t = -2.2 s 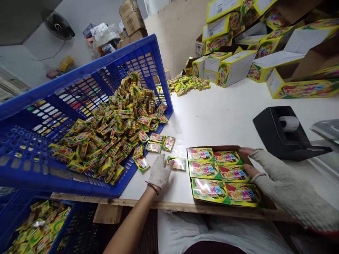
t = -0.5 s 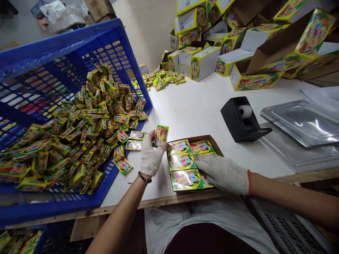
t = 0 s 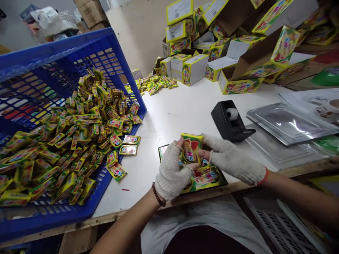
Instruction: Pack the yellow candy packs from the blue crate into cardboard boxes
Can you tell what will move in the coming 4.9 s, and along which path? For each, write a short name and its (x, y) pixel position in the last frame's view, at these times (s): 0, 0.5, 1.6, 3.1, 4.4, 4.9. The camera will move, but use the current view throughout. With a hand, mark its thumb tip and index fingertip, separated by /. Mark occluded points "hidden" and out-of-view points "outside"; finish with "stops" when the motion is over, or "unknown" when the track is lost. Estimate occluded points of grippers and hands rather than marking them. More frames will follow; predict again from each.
yellow candy pack: (191, 148) (198, 156) hidden (197, 161) (197, 161) hidden
yellow candy pack: (128, 150) (128, 148) (176, 151) hidden hidden hidden
yellow candy pack: (117, 171) (117, 171) (117, 171) (117, 171) (122, 161) (201, 154)
left hand: (192, 162)/(182, 138) (130, 148)/(129, 148) (177, 160)/(174, 143) (181, 154)/(179, 143) (126, 168)/(118, 160) (142, 155)/(131, 144)
right hand: (196, 149)/(187, 140) (202, 152)/(190, 150) (190, 154)/(187, 153) (189, 141)/(180, 127) (192, 139)/(191, 138) (196, 149)/(189, 143)

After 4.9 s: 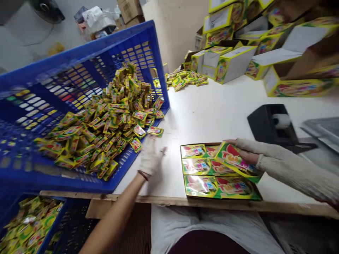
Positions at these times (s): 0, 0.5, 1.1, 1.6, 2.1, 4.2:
yellow candy pack: (238, 161) (228, 187) (238, 185) stops
yellow candy pack: (136, 145) (137, 143) (207, 161) (236, 161) hidden hidden
left hand: (163, 149)/(154, 137) (142, 147)/(138, 142) (198, 152)/(205, 152) (226, 172)/(217, 145) (213, 153)/(217, 147) (188, 156)/(190, 152)
right hand: (230, 154)/(220, 147) (222, 175)/(220, 180) (213, 160)/(207, 160) (234, 157)/(219, 150) unknown

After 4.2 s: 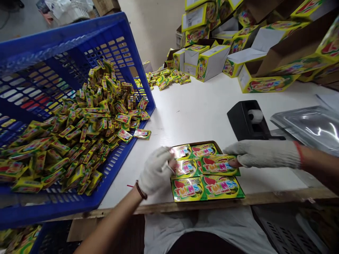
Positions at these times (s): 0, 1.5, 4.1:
left hand: (172, 161)/(175, 155) (185, 153)/(184, 148) (182, 124)/(183, 120)

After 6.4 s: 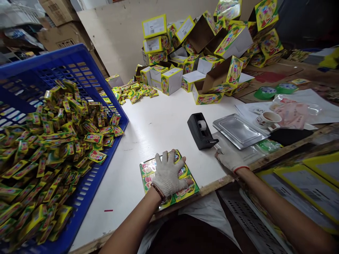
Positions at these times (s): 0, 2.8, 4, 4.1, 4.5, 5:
cardboard candy display box: (169, 179) (163, 158) (161, 154) stops
left hand: (192, 181)/(185, 158) (159, 184)/(166, 185) (156, 164)/(156, 162) (148, 160)/(150, 156) (155, 178)/(155, 172) (152, 169)/(148, 174)
right hand: (214, 152)/(219, 155) (203, 159)/(208, 169) (175, 149)/(180, 152) (173, 140)/(177, 142) (167, 160)/(162, 150) (171, 167)/(160, 160)

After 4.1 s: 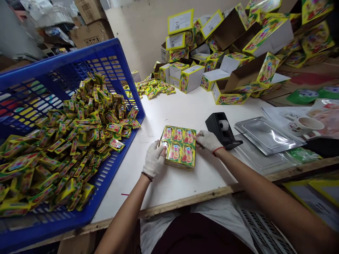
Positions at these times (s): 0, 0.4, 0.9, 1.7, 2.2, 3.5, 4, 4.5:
left hand: (166, 153)/(168, 150) (172, 171)/(173, 165) (172, 162)/(166, 167) (170, 166)/(167, 172) (172, 166)/(170, 176) (162, 143)/(157, 143) (165, 157)/(165, 166) (164, 158)/(164, 163)
right hand: (191, 137)/(195, 139) (184, 157)/(179, 146) (187, 163)/(177, 156) (186, 165)/(176, 157) (182, 169)/(172, 164) (181, 175)/(172, 165) (181, 176)/(171, 165) (176, 168)/(165, 164)

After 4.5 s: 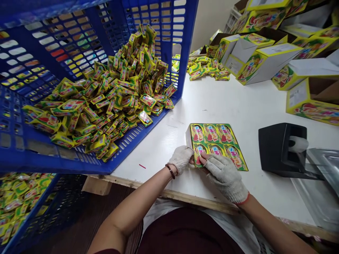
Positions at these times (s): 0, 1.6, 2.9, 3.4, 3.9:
left hand: (195, 150)/(194, 155) (199, 163)/(192, 168) (204, 166)/(201, 170) (205, 165)/(206, 168) (200, 165)/(205, 170)

